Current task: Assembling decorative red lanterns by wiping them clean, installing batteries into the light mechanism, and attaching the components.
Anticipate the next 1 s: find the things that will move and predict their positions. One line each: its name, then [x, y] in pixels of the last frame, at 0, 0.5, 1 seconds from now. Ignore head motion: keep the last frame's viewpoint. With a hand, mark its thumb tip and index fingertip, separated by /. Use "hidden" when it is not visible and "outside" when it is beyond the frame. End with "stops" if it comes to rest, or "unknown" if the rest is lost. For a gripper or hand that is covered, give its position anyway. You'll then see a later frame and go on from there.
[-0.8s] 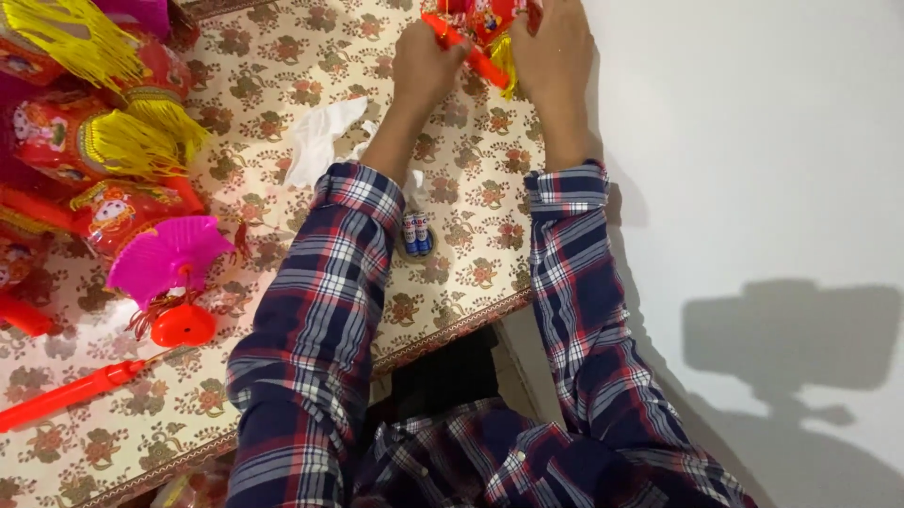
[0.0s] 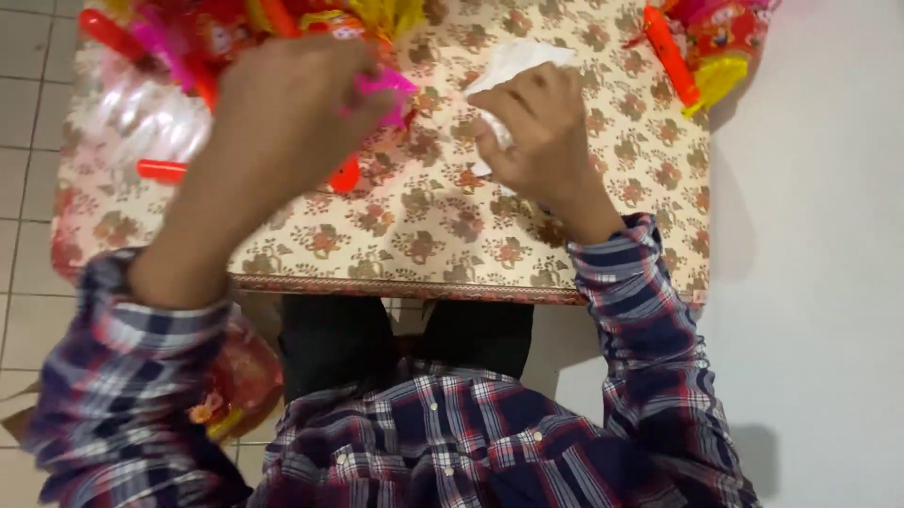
red lantern with pink top and handle: [360, 63] [401, 89] [512, 18]
left hand: [399, 95]/[378, 87] [354, 98]/[367, 113] [457, 110]/[425, 36]
right hand: [479, 116]/[481, 98] [429, 135]/[434, 64] [527, 61]/[535, 57]

